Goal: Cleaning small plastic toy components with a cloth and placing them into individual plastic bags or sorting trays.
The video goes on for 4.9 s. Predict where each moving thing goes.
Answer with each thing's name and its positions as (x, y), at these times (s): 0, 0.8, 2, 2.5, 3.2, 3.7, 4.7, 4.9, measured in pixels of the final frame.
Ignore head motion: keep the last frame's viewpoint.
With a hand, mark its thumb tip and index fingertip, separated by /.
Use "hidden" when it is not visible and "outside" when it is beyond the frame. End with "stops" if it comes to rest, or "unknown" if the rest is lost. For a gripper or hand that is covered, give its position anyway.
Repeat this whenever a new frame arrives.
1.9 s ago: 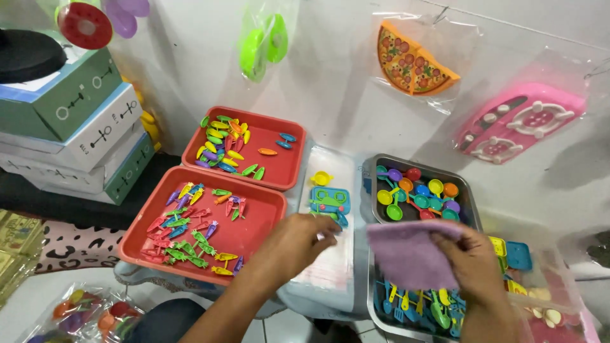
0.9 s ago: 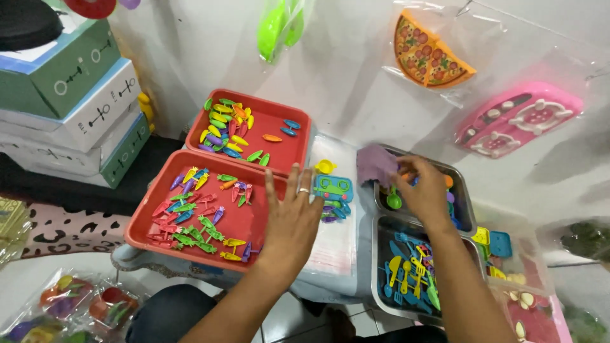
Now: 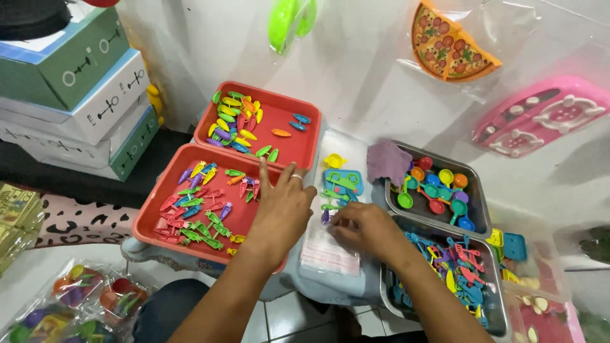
purple cleaning cloth: (388, 161) (388, 161) (333, 208) (290, 166) (286, 162) (309, 178) (378, 259) (375, 240)
left hand: (306, 212)/(310, 195) (309, 203)/(310, 186) (335, 193)/(337, 182) (279, 151)/(279, 154) (268, 152)/(283, 152) (296, 168)/(309, 175) (358, 260)/(367, 243) (358, 242)/(367, 228)
right hand: (336, 232)/(335, 226) (357, 239)/(358, 231) (359, 178)/(348, 178) (407, 182)/(399, 174) (396, 170)/(396, 161) (412, 184)/(408, 167) (388, 266)/(386, 265) (388, 252)/(386, 247)

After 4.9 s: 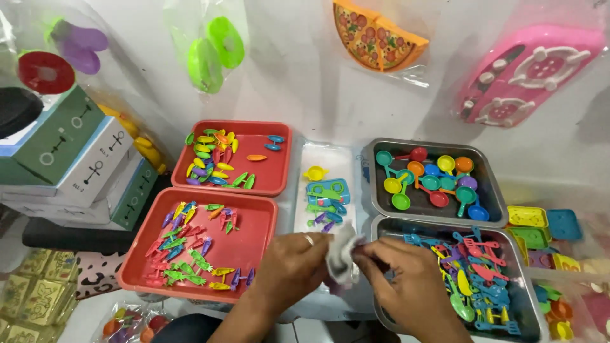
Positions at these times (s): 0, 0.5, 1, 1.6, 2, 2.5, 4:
purple cleaning cloth: (340, 255) (324, 222) (334, 244) (323, 248) (241, 210) (313, 188) (358, 155)
purple toy pan: hidden (336, 218) (353, 211) (370, 204) (332, 201) (310, 213) (310, 213)
left hand: (330, 259)/(334, 243) (324, 226)/(334, 232) (333, 246)/(327, 231) (318, 238)/(323, 246) (194, 184)/(255, 183) (300, 226)/(302, 221) (287, 250)/(310, 215)
right hand: (360, 265)/(358, 260) (334, 250)/(333, 239) (347, 245)/(344, 234) (376, 205)/(373, 197) (337, 182)/(341, 185) (324, 177)/(323, 169) (346, 234)/(345, 234)

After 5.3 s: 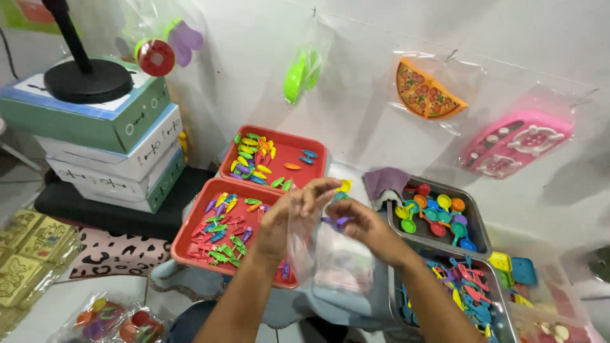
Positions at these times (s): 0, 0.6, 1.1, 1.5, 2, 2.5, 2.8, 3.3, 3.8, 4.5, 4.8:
blue toy stove: (347, 208) (347, 208) (347, 208) (347, 208) (348, 205) (356, 189) (369, 193) (369, 234) (396, 229) (376, 237) (377, 239)
clear plastic bag: (313, 236) (342, 236) (363, 236) (319, 230) (316, 230) (323, 241) (327, 244) (347, 256) (360, 263) (356, 273) (362, 271)
left hand: (295, 208)/(301, 217) (342, 215)/(341, 193) (364, 241)/(364, 236) (323, 221)/(326, 219) (316, 219)/(321, 216) (310, 216)/(313, 215) (313, 203)/(325, 210) (352, 232)/(357, 232) (364, 253)/(364, 244) (364, 259)/(367, 254) (369, 253)/(369, 262)
right hand: (345, 226)/(331, 209) (350, 246)/(355, 248) (367, 244)/(378, 224) (374, 225)/(381, 202) (360, 223)/(355, 184) (373, 204)/(356, 172) (374, 222)/(402, 170) (379, 245)/(375, 222) (408, 243)/(417, 220) (392, 243)/(393, 225) (394, 244)/(398, 222)

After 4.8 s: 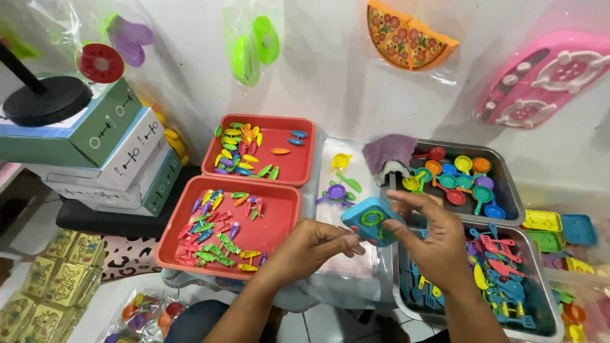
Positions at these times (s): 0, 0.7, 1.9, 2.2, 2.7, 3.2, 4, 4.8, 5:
blue toy stove: (373, 221) (377, 222) (369, 235) (361, 228) (356, 243) (350, 239) (362, 236) (354, 246) (366, 236)
clear plastic bag: (351, 262) (353, 258) (355, 260) (349, 261) (347, 263) (349, 259) (355, 256) (353, 246) (368, 227)
left hand: (355, 242)/(360, 250) (360, 252)/(366, 247) (361, 251)/(364, 248) (353, 237)/(356, 236) (354, 239)/(363, 228) (347, 232)/(357, 227) (348, 227)/(357, 218) (349, 226)/(354, 204) (351, 233)/(356, 225)
right hand: (387, 227)/(389, 201) (386, 225)/(388, 205) (371, 237)/(372, 222) (360, 251)/(363, 217) (358, 246)/(357, 221) (376, 237)/(376, 232) (378, 232)/(380, 223) (372, 235)/(371, 232) (385, 226)/(386, 219)

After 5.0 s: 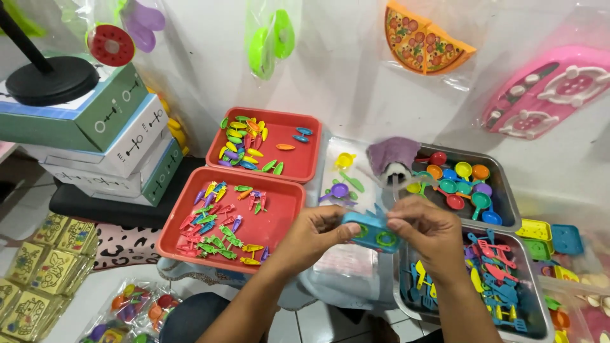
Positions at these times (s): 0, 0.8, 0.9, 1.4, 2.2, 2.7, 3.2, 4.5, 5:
blue toy stove: (370, 232) (372, 242) (368, 246) (359, 214) (347, 192) (358, 225) (344, 232) (328, 290) (328, 286)
clear plastic bag: (372, 224) (378, 215) (377, 215) (344, 170) (335, 161) (350, 184) (346, 192) (337, 237) (334, 232)
left hand: (356, 229)/(360, 222) (360, 229)/(366, 221) (357, 223)/(363, 215) (335, 205)/(344, 193) (339, 212)/(333, 178) (336, 213)/(346, 208) (332, 206)/(340, 205) (325, 205)/(332, 202) (318, 200)/(321, 198)
right hand: (389, 224)/(390, 217) (385, 221)/(386, 211) (381, 225)/(383, 200) (380, 231)/(381, 191) (384, 229)/(392, 198) (378, 228)/(378, 204) (371, 228)/(367, 214) (375, 213)/(362, 210) (373, 216)/(372, 202)

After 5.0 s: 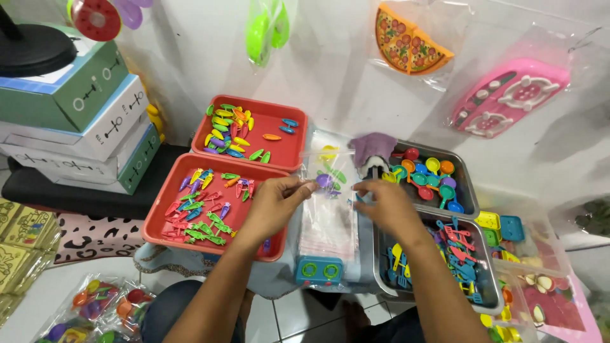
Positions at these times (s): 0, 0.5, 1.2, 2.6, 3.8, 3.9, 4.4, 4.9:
clear plastic bag: (325, 219) (319, 213) (318, 216) (319, 215) (331, 226) (332, 231) (348, 234) (346, 235)
green toy utensils: (335, 174) (335, 174) hidden (377, 173) (392, 183) (405, 181) (395, 197) (368, 210)
left hand: (311, 189)/(313, 187) (308, 187)/(310, 183) (306, 187)/(310, 183) (314, 183)/(322, 185) (336, 201)/(342, 196) (343, 209)/(348, 204) (359, 228)/(363, 219) (356, 223)/(356, 219)
right hand: (359, 206)/(357, 192) (355, 197)/(356, 192) (340, 171)/(337, 170) (394, 179)/(402, 157) (408, 191)/(408, 179) (422, 192)/(424, 180) (410, 210)/(412, 193) (382, 216)/(385, 198)

